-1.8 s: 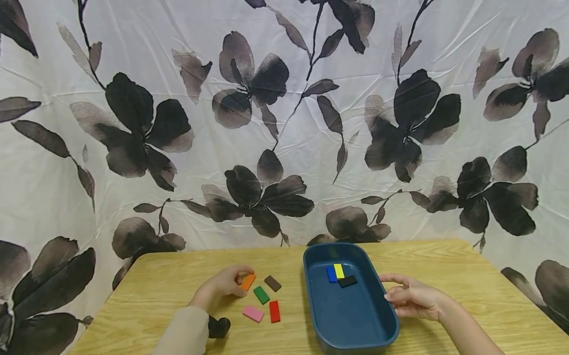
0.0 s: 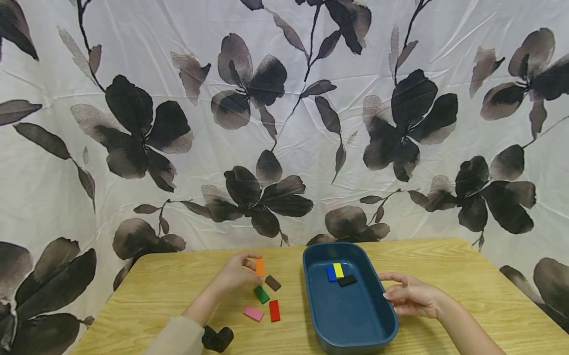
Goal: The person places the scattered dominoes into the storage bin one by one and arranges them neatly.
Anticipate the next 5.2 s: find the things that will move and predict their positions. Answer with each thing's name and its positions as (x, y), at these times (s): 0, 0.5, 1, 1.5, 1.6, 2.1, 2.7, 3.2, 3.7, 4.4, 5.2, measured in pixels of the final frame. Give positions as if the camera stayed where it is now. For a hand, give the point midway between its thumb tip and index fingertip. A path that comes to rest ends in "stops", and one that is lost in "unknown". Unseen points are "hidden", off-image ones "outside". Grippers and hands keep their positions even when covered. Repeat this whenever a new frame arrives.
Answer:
orange domino: (260, 267) (267, 265) (276, 263) (287, 259) (290, 260) (303, 255) (322, 247) (326, 243) (330, 244) (351, 268) (356, 289)
left hand: (255, 267) (262, 264) (272, 261) (283, 259) (285, 259) (297, 254) (315, 247) (320, 244) (323, 244) (343, 266) (347, 289)

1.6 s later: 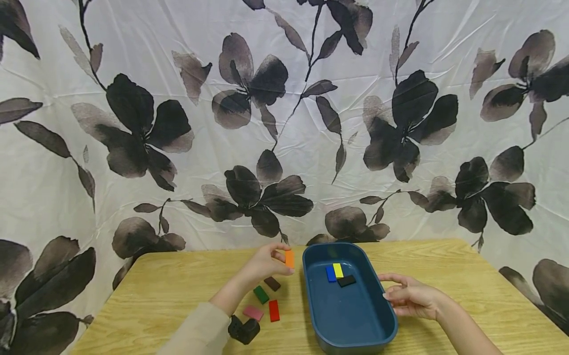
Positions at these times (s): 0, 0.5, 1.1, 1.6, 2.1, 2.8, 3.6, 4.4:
orange domino: (290, 259) (303, 255) (322, 247) (326, 243) (330, 244) (351, 268) (356, 289) (356, 292)
left hand: (285, 258) (297, 254) (315, 247) (320, 244) (323, 244) (343, 266) (347, 289) (348, 291)

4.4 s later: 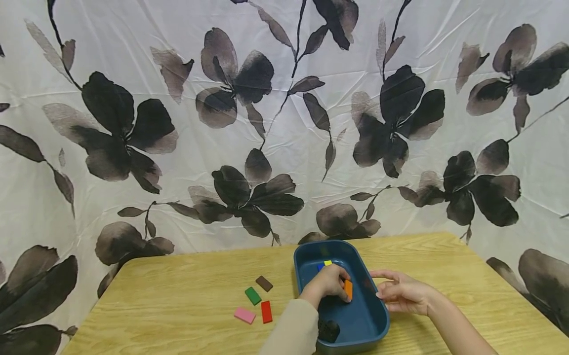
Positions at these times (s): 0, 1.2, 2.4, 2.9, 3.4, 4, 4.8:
left hand: (341, 289) (298, 261) (230, 306) (236, 311) unknown

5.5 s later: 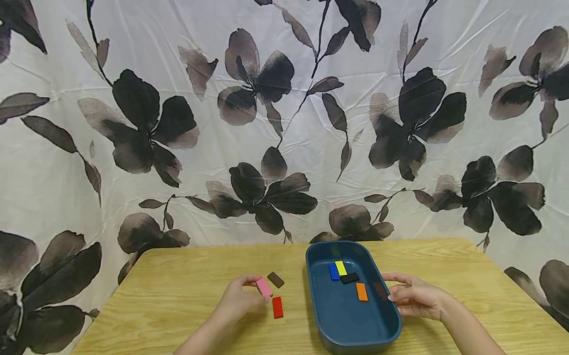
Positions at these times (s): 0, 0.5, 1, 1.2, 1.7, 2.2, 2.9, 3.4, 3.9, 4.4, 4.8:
pink domino: (264, 288) (266, 283) (276, 279) (282, 277) (296, 269) (309, 272) (324, 273) (333, 276) (342, 280) (356, 286) (356, 295)
left hand: (258, 287) (260, 282) (269, 277) (275, 275) (290, 268) (302, 271) (316, 273) (325, 274) (335, 278) (348, 284) (349, 292)

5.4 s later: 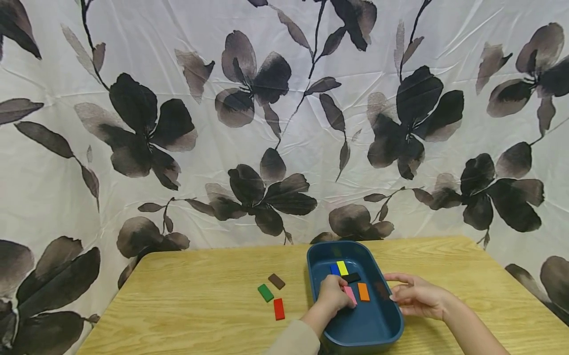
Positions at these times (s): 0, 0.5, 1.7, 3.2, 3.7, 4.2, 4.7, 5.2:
green domino: (265, 293) (265, 293) (265, 293) (264, 294) (266, 289) (263, 283) (272, 279) (284, 277)
left hand: (343, 294) (341, 296) (284, 262) (260, 292) (262, 288) (260, 283) (268, 278) (280, 275)

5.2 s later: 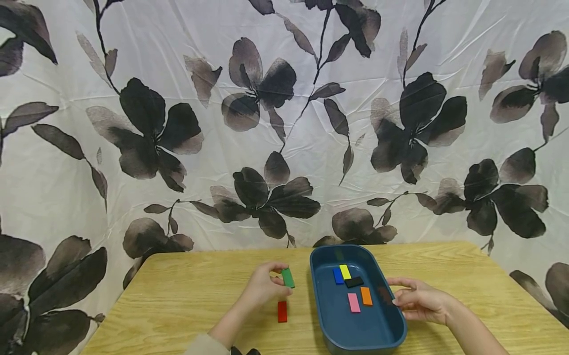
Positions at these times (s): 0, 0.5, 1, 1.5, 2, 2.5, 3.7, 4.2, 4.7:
green domino: (288, 278) (295, 276) (306, 274) (318, 277) (328, 278) (335, 278) (345, 290) (346, 296) (346, 290)
left hand: (283, 277) (291, 275) (303, 273) (316, 276) (324, 276) (330, 277) (337, 290) (339, 295) (341, 287)

